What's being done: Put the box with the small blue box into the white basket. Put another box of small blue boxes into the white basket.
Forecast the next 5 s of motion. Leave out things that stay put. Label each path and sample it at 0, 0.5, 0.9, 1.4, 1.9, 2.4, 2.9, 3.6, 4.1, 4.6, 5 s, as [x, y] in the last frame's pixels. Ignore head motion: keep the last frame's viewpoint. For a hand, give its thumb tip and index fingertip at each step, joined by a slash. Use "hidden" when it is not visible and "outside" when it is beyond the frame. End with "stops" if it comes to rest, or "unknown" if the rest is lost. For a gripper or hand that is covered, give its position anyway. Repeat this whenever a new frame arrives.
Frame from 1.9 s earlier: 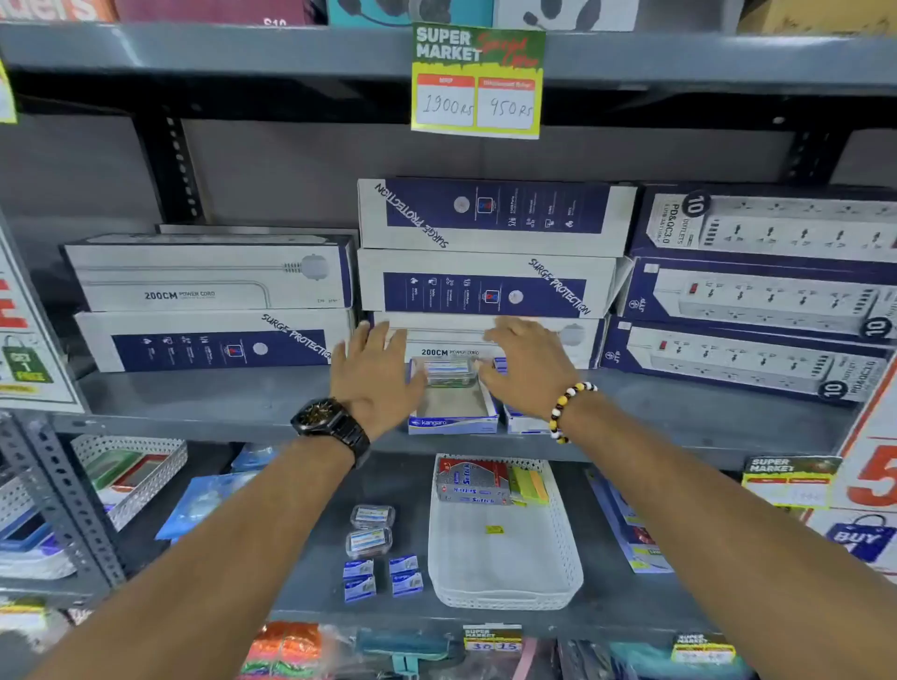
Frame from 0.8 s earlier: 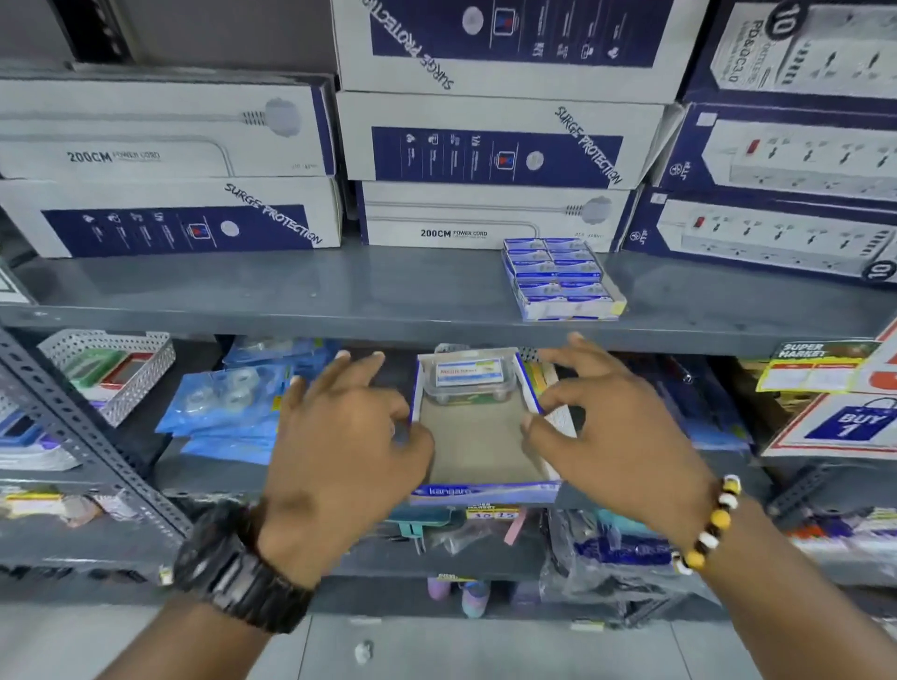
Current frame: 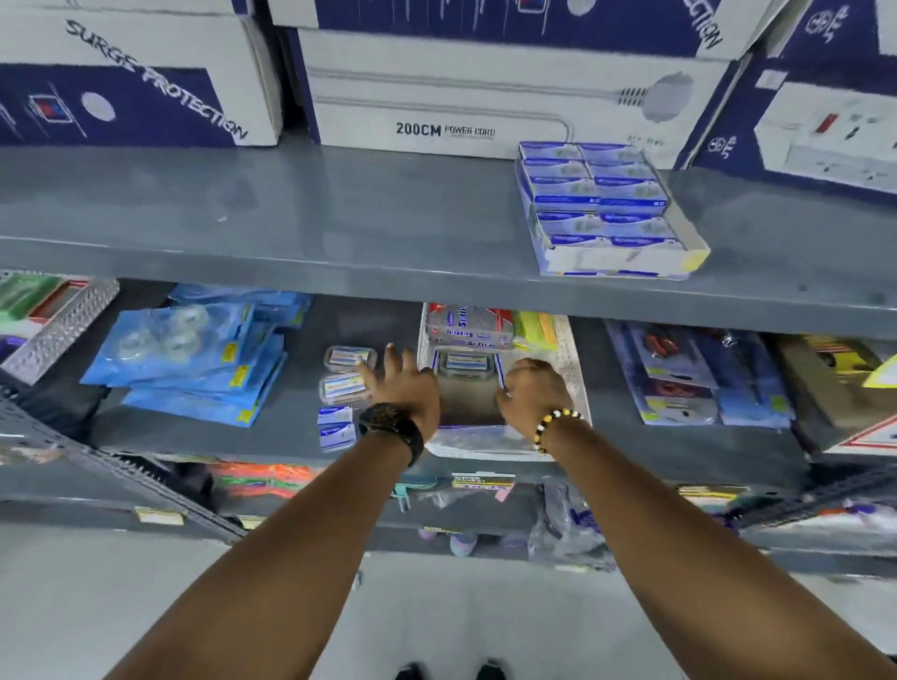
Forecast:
carton full of small blue boxes: [605, 210] [605, 210] [605, 210] [605, 210] [606, 203] [652, 327] [604, 480] [542, 387] [534, 395] [517, 396] [517, 396]
left hand: [421, 391]/[422, 378] [434, 392]/[428, 370] [477, 460]/[457, 400] [590, 223]/[550, 184] [529, 206]/[525, 215] [575, 304]/[553, 324] [533, 494]/[522, 492] [504, 393]/[501, 393] [498, 401]/[497, 402] [444, 388]/[421, 364] [338, 429]/[311, 399]
right hand: [504, 395]/[513, 403] [501, 396]/[510, 400] [532, 428]/[534, 390] [752, 224]/[749, 199] [665, 201]/[681, 241] [752, 337]/[757, 394] [678, 508]/[676, 544] [578, 397]/[574, 402] [568, 398]/[567, 400] [529, 394]/[522, 366] [409, 400]/[398, 371]

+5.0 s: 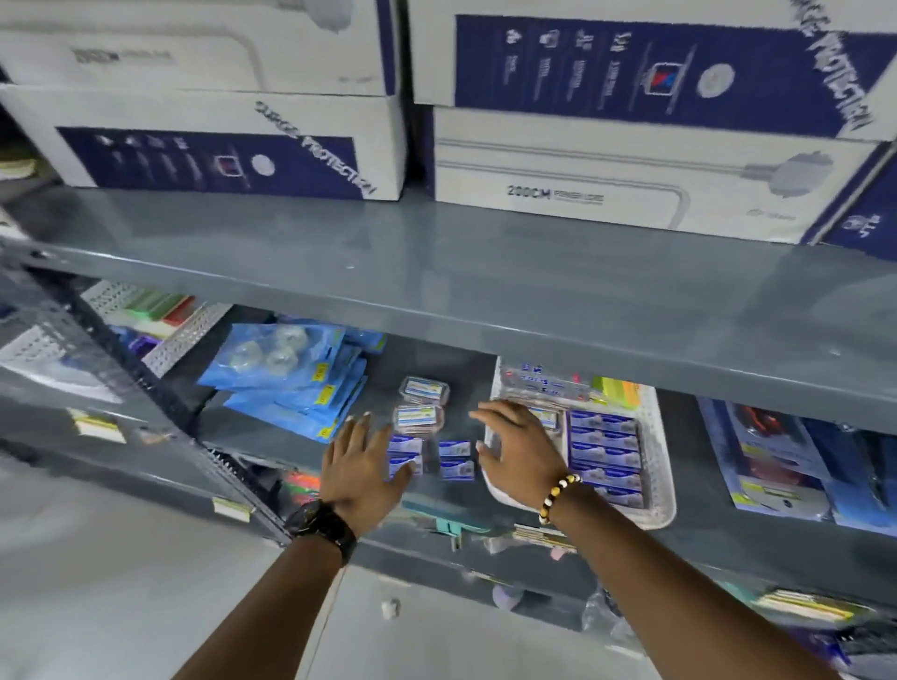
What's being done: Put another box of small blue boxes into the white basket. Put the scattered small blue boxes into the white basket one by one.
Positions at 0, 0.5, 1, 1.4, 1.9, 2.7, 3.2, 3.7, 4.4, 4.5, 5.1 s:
small blue staple box: [404, 464] [404, 464] [420, 449] [542, 433] [592, 471] [576, 449] hidden hidden hidden hidden hidden
small blue staple box: [457, 470] [457, 470] [457, 470] [457, 470] [457, 470] [457, 470] [456, 470] [453, 466] [593, 470] [597, 484] hidden
left hand: [412, 462]/[388, 427] [375, 489]/[361, 436] [400, 476]/[377, 425] [423, 466]/[393, 417] [438, 471]/[409, 419] stops
right hand: [484, 444]/[475, 413] [411, 479]/[402, 451] [423, 460]/[419, 442] [543, 445]/[545, 423] [590, 488]/[589, 463] [566, 455]/[559, 425] [462, 473]/[452, 457] [461, 469]/[453, 450] [590, 487]/[590, 462] [597, 497]/[597, 473] [531, 453]/[528, 429]

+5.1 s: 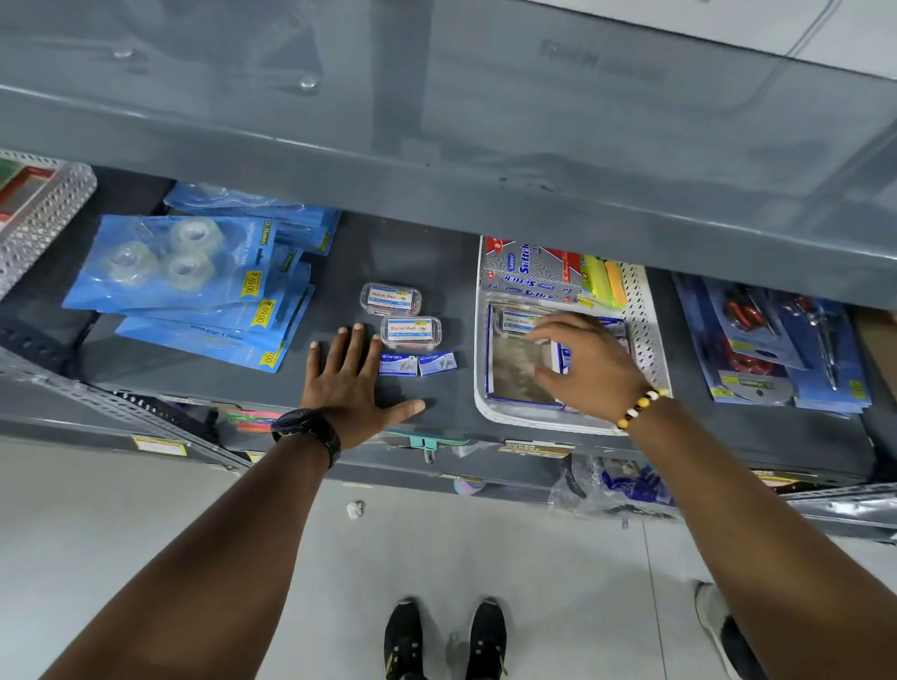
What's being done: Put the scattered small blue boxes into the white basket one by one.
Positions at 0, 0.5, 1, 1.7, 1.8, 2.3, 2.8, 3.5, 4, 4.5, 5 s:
small blue staple box: [437, 363] [433, 363] [442, 330] [631, 382] [626, 386] hidden hidden hidden hidden hidden hidden
small blue staple box: [398, 365] [398, 365] [398, 365] [398, 365] [398, 365] [398, 365] [398, 365] [415, 343] [600, 364] [632, 399] [623, 379]
right hand: [533, 368]/[527, 341] [452, 372]/[441, 343] [451, 345]/[451, 317] [633, 389]/[628, 361] [628, 393]/[624, 364] [573, 352]/[583, 322] [426, 368]/[422, 344] [425, 353]/[423, 334] [605, 379]/[607, 356] [632, 407]/[624, 385] [618, 381]/[617, 355]

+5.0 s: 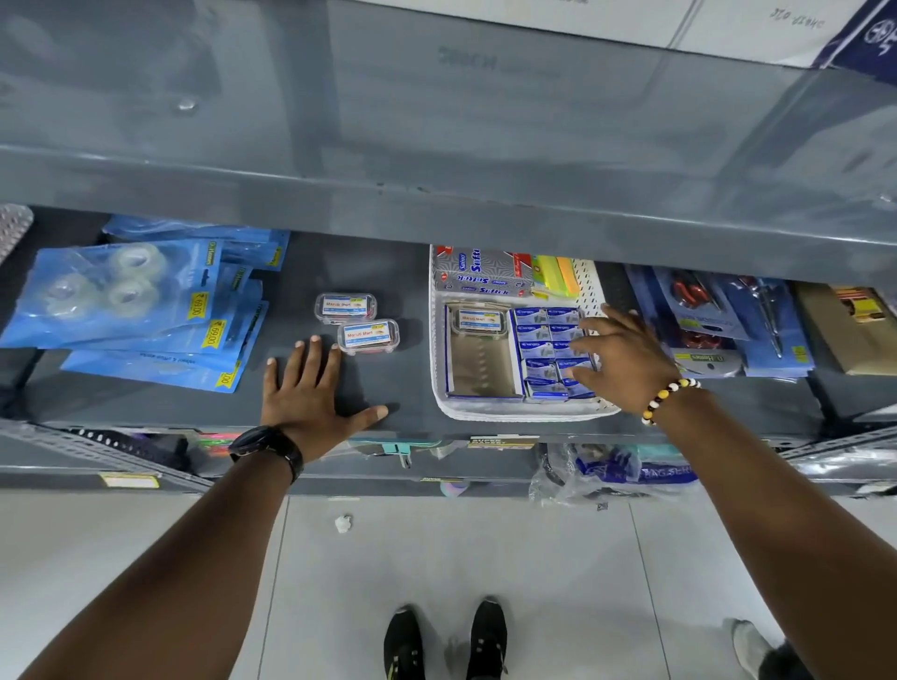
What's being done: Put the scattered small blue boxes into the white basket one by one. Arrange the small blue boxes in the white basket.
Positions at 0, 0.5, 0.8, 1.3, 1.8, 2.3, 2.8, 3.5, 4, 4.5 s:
small blue staple box: [575, 366] hidden hidden hidden hidden hidden hidden hidden hidden [588, 382]
small clear plastic case: [369, 335] [369, 335] [369, 336] [411, 296] [484, 352] hidden hidden hidden [484, 348] [484, 348]
small clear plastic case: [345, 307] [345, 307] [345, 307] [345, 307] [345, 307] [345, 307] [339, 307] [485, 363] [485, 378] [485, 378]
left hand: [384, 402]/[334, 344] [382, 403]/[330, 342] [383, 403]/[332, 341] [382, 403]/[333, 341] [382, 402]/[333, 340] [383, 402]/[332, 340] [382, 402]/[333, 341] [384, 402]/[331, 342] [384, 403]/[333, 345] [442, 362]/[437, 325]
right hand: [572, 368]/[570, 342] [408, 342]/[407, 301] [372, 357]/[371, 306] [419, 316]/[419, 275] [485, 370]/[488, 330] [402, 322]/[407, 281] [342, 325]/[349, 303] [479, 388]/[480, 346] [508, 401]/[501, 347] [592, 392]/[582, 365]

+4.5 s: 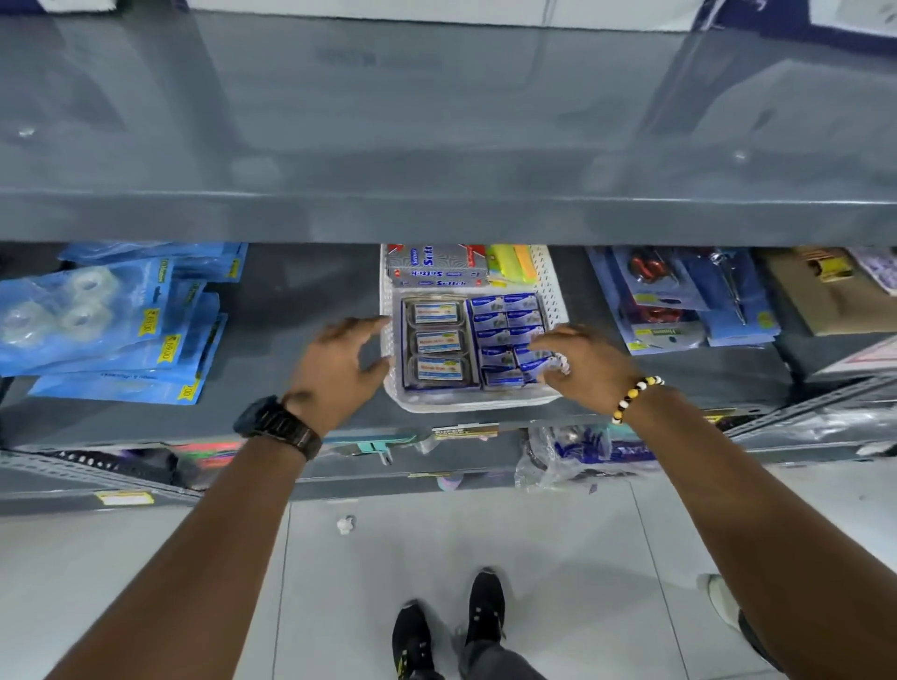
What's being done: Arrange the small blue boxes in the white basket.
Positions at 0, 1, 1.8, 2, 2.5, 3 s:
left hand: [388, 357]/[382, 321] [430, 375]/[439, 365] [435, 376]/[435, 365] [435, 377]/[432, 376] [451, 397]/[461, 347] [450, 391]/[459, 345]
right hand: [543, 375]/[533, 349] [502, 365]/[482, 349] [548, 362]/[543, 355] [546, 366]/[544, 369] [522, 391]/[501, 339] [512, 387]/[491, 343]

